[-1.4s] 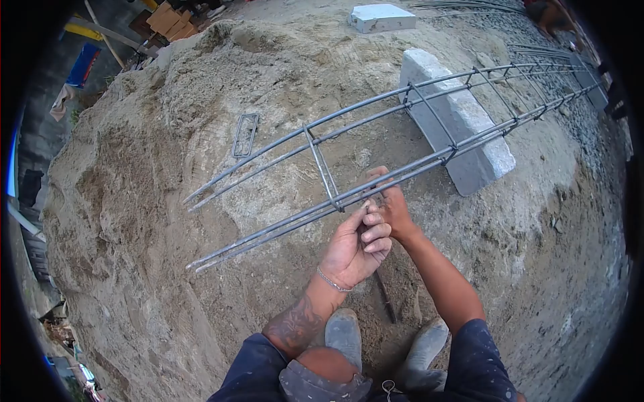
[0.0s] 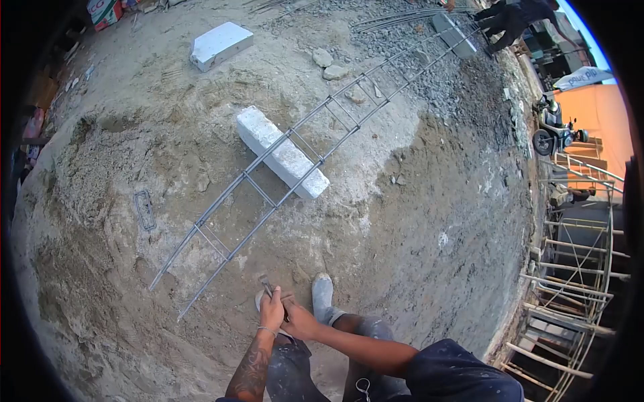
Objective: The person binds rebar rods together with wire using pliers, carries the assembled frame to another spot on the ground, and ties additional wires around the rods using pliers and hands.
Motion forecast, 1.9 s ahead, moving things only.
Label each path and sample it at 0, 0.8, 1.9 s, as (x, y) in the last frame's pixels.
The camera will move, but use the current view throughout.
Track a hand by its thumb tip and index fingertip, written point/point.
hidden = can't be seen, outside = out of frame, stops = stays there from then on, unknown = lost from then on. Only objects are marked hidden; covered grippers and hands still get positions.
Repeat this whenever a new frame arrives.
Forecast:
long-handled metal pliers: (276, 303) (165, 241) (193, 206)
left hand: (276, 288)/(280, 289) (166, 250)/(176, 250) (181, 205)/(187, 204)
right hand: (280, 322)/(284, 312) (159, 264)/(160, 238) (166, 188)/(181, 189)

